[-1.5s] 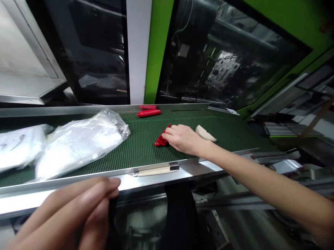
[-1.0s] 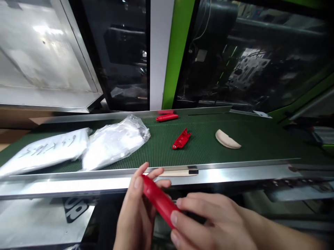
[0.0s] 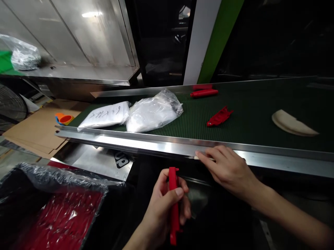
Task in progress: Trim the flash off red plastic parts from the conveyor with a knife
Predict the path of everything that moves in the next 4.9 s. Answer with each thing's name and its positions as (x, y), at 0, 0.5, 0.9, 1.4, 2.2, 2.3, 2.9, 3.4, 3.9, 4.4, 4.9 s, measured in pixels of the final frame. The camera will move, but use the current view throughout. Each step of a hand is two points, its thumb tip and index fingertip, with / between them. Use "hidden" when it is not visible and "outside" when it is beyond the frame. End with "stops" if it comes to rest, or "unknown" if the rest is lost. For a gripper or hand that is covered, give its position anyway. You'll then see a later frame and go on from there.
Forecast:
red plastic housing shell: (174, 205) (180, 215) (183, 220) (183, 221) (179, 213) (178, 210) (172, 197) (170, 190) (173, 190) (185, 206) (187, 206)
wooden-handled trimming knife: (205, 158) (194, 180) (194, 181) (195, 182) (196, 192) (196, 194) (198, 214) (197, 213) (200, 210) (206, 177) (216, 168)
left hand: (183, 187)/(179, 182) (174, 186)/(185, 187) (177, 188)/(188, 190) (176, 191)/(191, 194) (175, 184)/(185, 184) (174, 181)/(184, 180) (169, 171)/(178, 169) (167, 164)/(174, 161) (170, 165)/(176, 162) (183, 177)/(191, 181) (203, 191)/(194, 190)
right hand: (209, 160)/(198, 154) (211, 190)/(192, 176) (211, 192)/(193, 180) (212, 192)/(195, 180) (211, 209)/(189, 196) (209, 212)/(188, 200) (206, 226)/(186, 217) (210, 223)/(190, 218) (205, 217)/(190, 203) (191, 176)/(190, 168) (208, 170)/(206, 158)

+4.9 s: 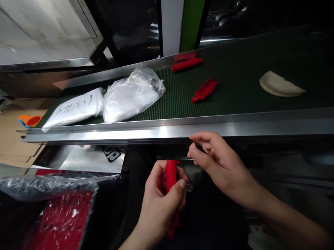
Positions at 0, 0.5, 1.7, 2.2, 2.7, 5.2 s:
red plastic housing shell: (172, 194) (171, 195) (170, 205) (169, 207) (170, 211) (182, 82)
wooden-handled trimming knife: (200, 148) (197, 158) (194, 162) (197, 164) (197, 163) hidden
left hand: (187, 175)/(180, 175) (184, 172)/(177, 170) (175, 178)/(184, 175) (174, 179)/(183, 176) (175, 180)/(184, 181) (185, 84)/(181, 75)
right hand: (192, 151)/(189, 140) (197, 167)/(183, 159) (199, 173)/(184, 164) (199, 176)/(184, 166) (205, 174)/(190, 167) unknown

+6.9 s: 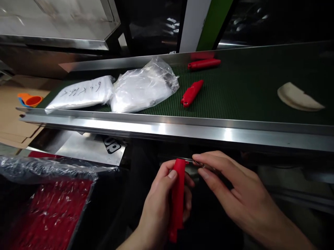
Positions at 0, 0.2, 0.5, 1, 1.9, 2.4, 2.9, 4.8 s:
red plastic housing shell: (177, 199) (176, 202) (177, 205) (178, 207) (170, 183) (169, 171) (174, 175) (205, 184)
wooden-handled trimming knife: (201, 165) (192, 165) (192, 166) (195, 167) (188, 193) (193, 198) (187, 173) (275, 180)
left hand: (175, 168)/(186, 170) (172, 171)/(183, 170) (172, 173)/(184, 172) (173, 176)/(185, 176) (167, 156)/(178, 155) (166, 146)/(175, 146) (171, 150)/(181, 150) (229, 180)/(208, 169)
right hand: (206, 173)/(193, 159) (206, 176)/(190, 164) (208, 178)/(193, 167) (209, 178)/(194, 168) (199, 206)/(182, 197) (203, 212)/(181, 204) (201, 189)/(186, 182) (265, 181)/(257, 162)

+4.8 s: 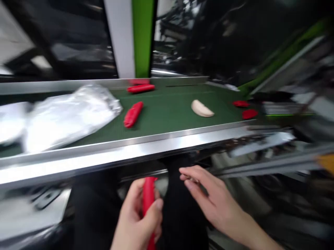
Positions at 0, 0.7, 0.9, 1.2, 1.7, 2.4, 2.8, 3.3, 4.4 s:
red plastic housing shell: (149, 208) (126, 235) (126, 235) (129, 236) (129, 238) (129, 241) (132, 244) outside outside
wooden-handled trimming knife: (192, 179) (145, 186) (145, 186) (147, 186) (150, 187) (148, 191) (159, 175) (159, 188) (172, 198)
left hand: (160, 197)/(149, 191) (143, 205)/(135, 200) (143, 206)/(136, 201) (146, 207)/(137, 203) (145, 208)/(143, 202) (140, 218)/(146, 204) (135, 247)/(150, 222) (126, 223)/(155, 227) (133, 223)/(162, 234)
right hand: (188, 183)/(179, 169) (158, 195)/(142, 188) (157, 196)/(142, 188) (159, 196)/(145, 188) (164, 194)/(147, 186) (161, 201)/(145, 196) (166, 181)/(154, 174) (169, 198)/(147, 199) (151, 206)/(145, 204)

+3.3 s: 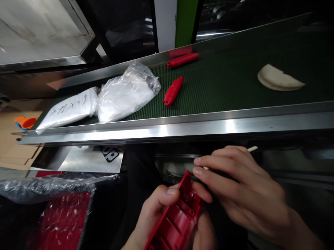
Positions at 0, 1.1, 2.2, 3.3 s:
red plastic housing shell: (176, 219) (175, 224) (156, 178) (143, 177)
wooden-handled trimming knife: (208, 167) (230, 183) (184, 204) (204, 132)
left hand: (176, 188)/(207, 203) (181, 190)/(212, 211) (143, 152)/(155, 134) (135, 154)/(149, 142)
right hand: (217, 181)/(195, 174) (200, 182)/(194, 179) (188, 215)/(169, 212) (205, 141)/(194, 132)

